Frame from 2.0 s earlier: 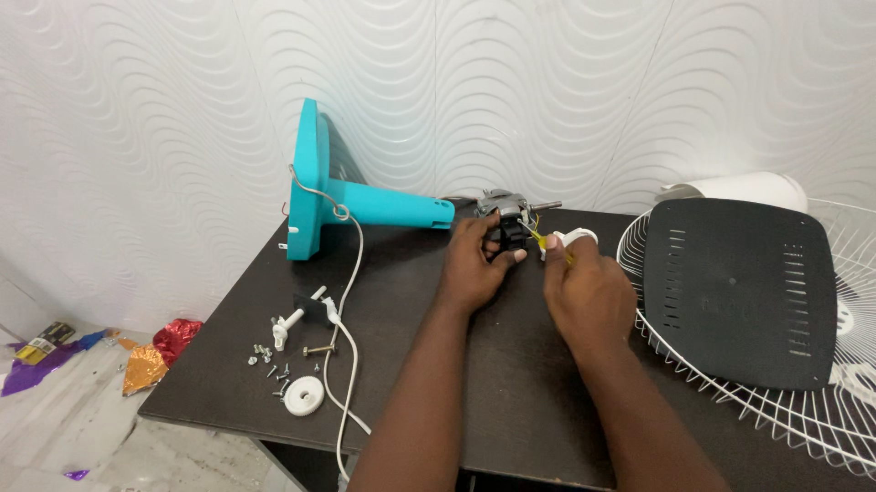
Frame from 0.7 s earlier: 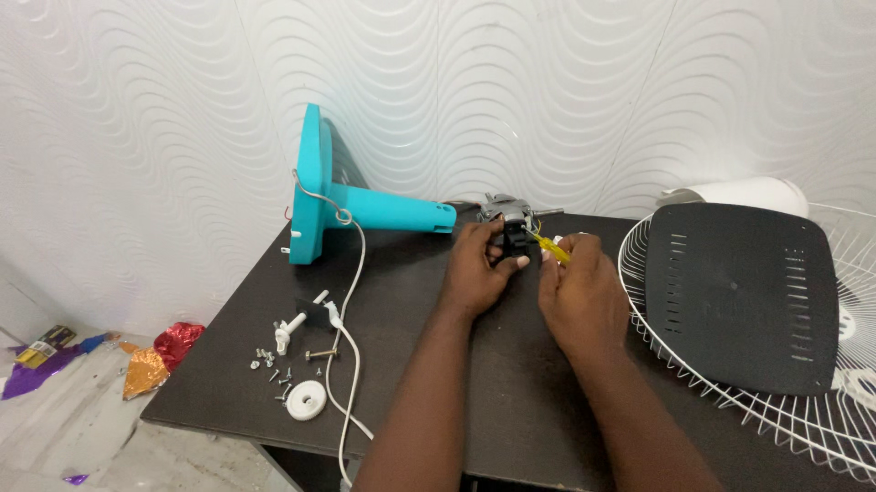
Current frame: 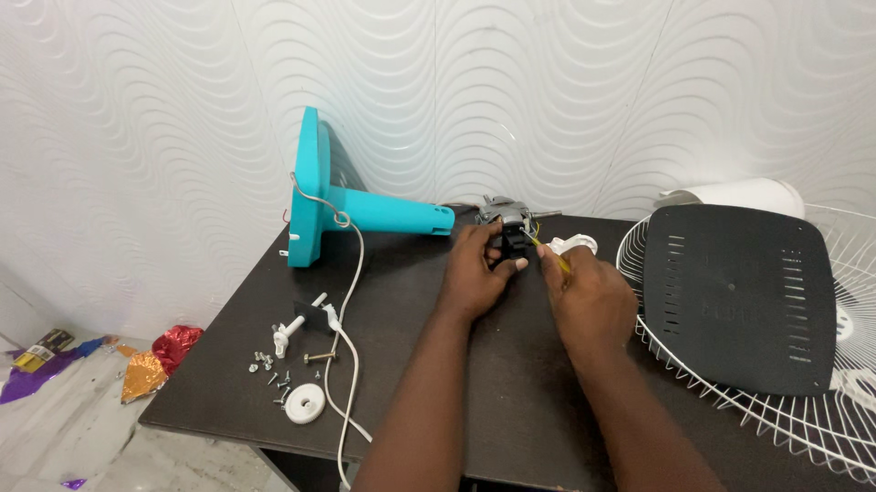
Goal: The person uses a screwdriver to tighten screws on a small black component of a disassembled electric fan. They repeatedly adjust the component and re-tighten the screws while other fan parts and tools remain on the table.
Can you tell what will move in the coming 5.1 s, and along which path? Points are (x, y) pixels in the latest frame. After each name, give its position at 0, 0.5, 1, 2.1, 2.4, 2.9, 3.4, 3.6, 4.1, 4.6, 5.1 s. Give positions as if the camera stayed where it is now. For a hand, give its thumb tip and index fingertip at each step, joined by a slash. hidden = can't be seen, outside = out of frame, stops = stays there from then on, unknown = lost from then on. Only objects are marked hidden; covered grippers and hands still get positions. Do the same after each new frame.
right hand: (544, 258)/(568, 263) (543, 255)/(567, 260) (543, 255)/(566, 256) (541, 258)/(563, 262) (541, 264)/(564, 243) (544, 253)/(568, 238) (543, 253)/(565, 241) (547, 254)/(570, 262) (541, 258)/(547, 243) (541, 244)/(554, 253) (546, 246)/(561, 251)

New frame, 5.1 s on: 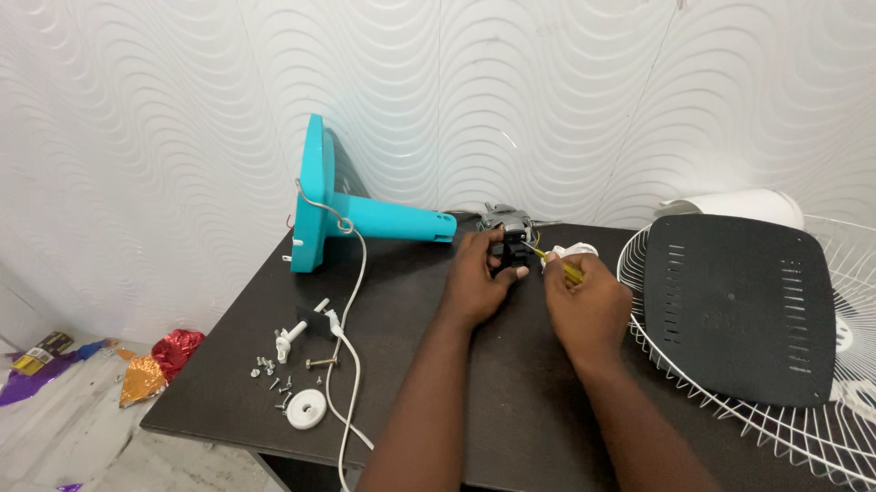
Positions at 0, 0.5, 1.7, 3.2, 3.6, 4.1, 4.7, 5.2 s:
yellow-handled screwdriver: (558, 264) (525, 279) (515, 278) (524, 296) stops
right hand: (549, 255)/(564, 261) (517, 286)/(527, 273) (509, 286)/(525, 267) (278, 415)/(274, 400) (275, 420)/(276, 414) (277, 405)/(281, 398) (288, 403)/(278, 392) (281, 406)/(275, 394)

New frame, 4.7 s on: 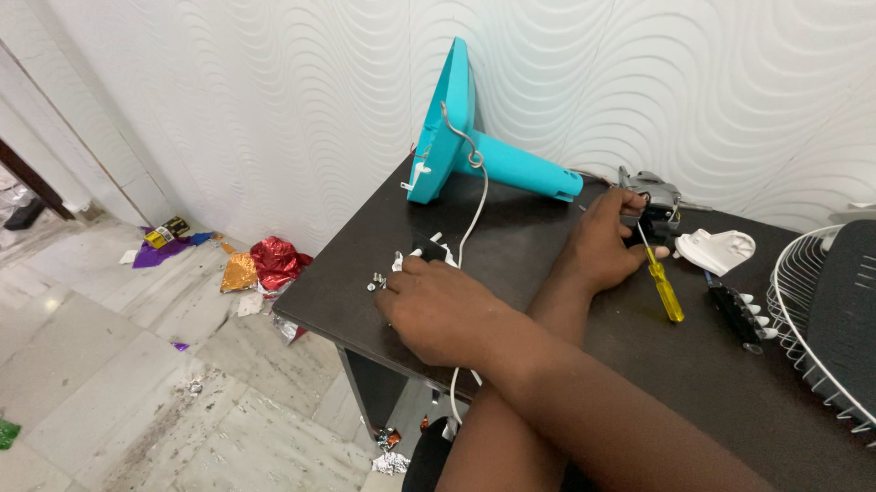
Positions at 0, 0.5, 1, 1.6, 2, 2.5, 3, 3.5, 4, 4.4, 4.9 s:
small metal screw: hidden hidden hidden (498, 230) (672, 212) (655, 210) (651, 212) stops
left hand: (666, 254)/(637, 206) (664, 256)/(637, 205) (667, 258)/(639, 207) (663, 251)/(640, 198) (657, 257)/(640, 209) (648, 254)/(647, 207) (659, 257)/(647, 208) (662, 256)/(649, 205) (651, 255)/(651, 215) (651, 253)/(651, 215) (667, 260)/(647, 207)
right hand: (405, 319)/(394, 307) (398, 320)/(392, 308) (399, 323)/(389, 311) (504, 234)/(497, 206) (675, 219)/(690, 204) (660, 223)/(669, 210) (659, 221)/(662, 212) (660, 220)/(664, 223) (663, 220)/(666, 223) (659, 220)/(667, 223) (657, 216)/(666, 221)

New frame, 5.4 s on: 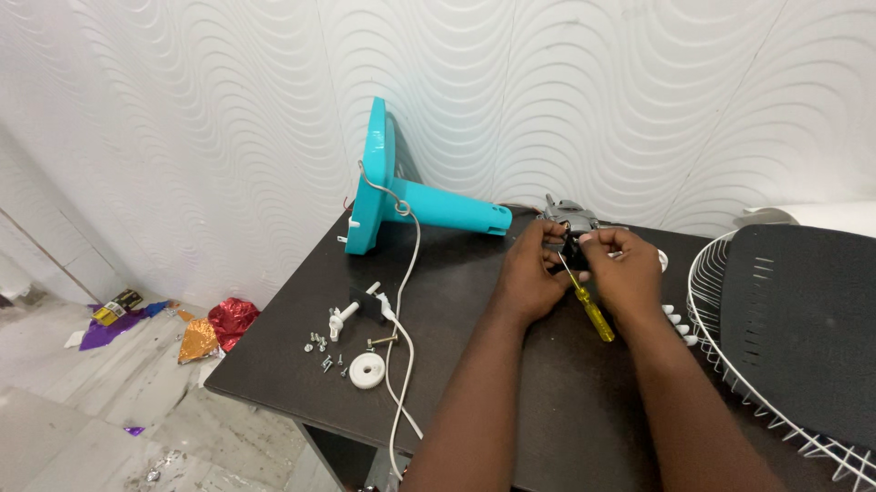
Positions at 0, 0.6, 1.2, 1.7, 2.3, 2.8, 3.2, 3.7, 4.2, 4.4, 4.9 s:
yellow-handled screwdriver: (586, 299) (586, 296) (619, 271) (615, 274) (610, 272) (611, 269) (604, 271) stops
right hand: (583, 240)/(585, 241) (586, 251)/(593, 266) (613, 282)/(625, 269) (606, 279)/(625, 271) (602, 280)/(619, 265) (599, 271)/(622, 271) (591, 275)/(618, 279) (589, 275)/(618, 271) (589, 271)/(615, 269) (597, 267)/(617, 282) (598, 268)/(616, 273)

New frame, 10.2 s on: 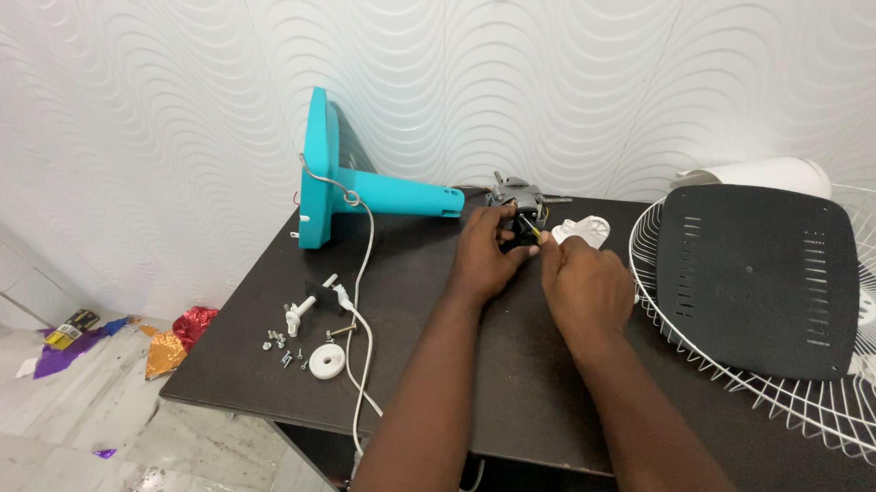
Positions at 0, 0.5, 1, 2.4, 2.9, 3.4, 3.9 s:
yellow-handled screwdriver: (546, 241) (546, 241) (545, 242) (543, 243) (543, 245) (531, 231) (544, 234)
right hand: (543, 243)/(565, 266) (542, 247)/(564, 249) (537, 252)/(562, 235) (537, 243)/(548, 263) (536, 241)/(546, 256) (533, 237)/(542, 256) (545, 232)/(535, 251)

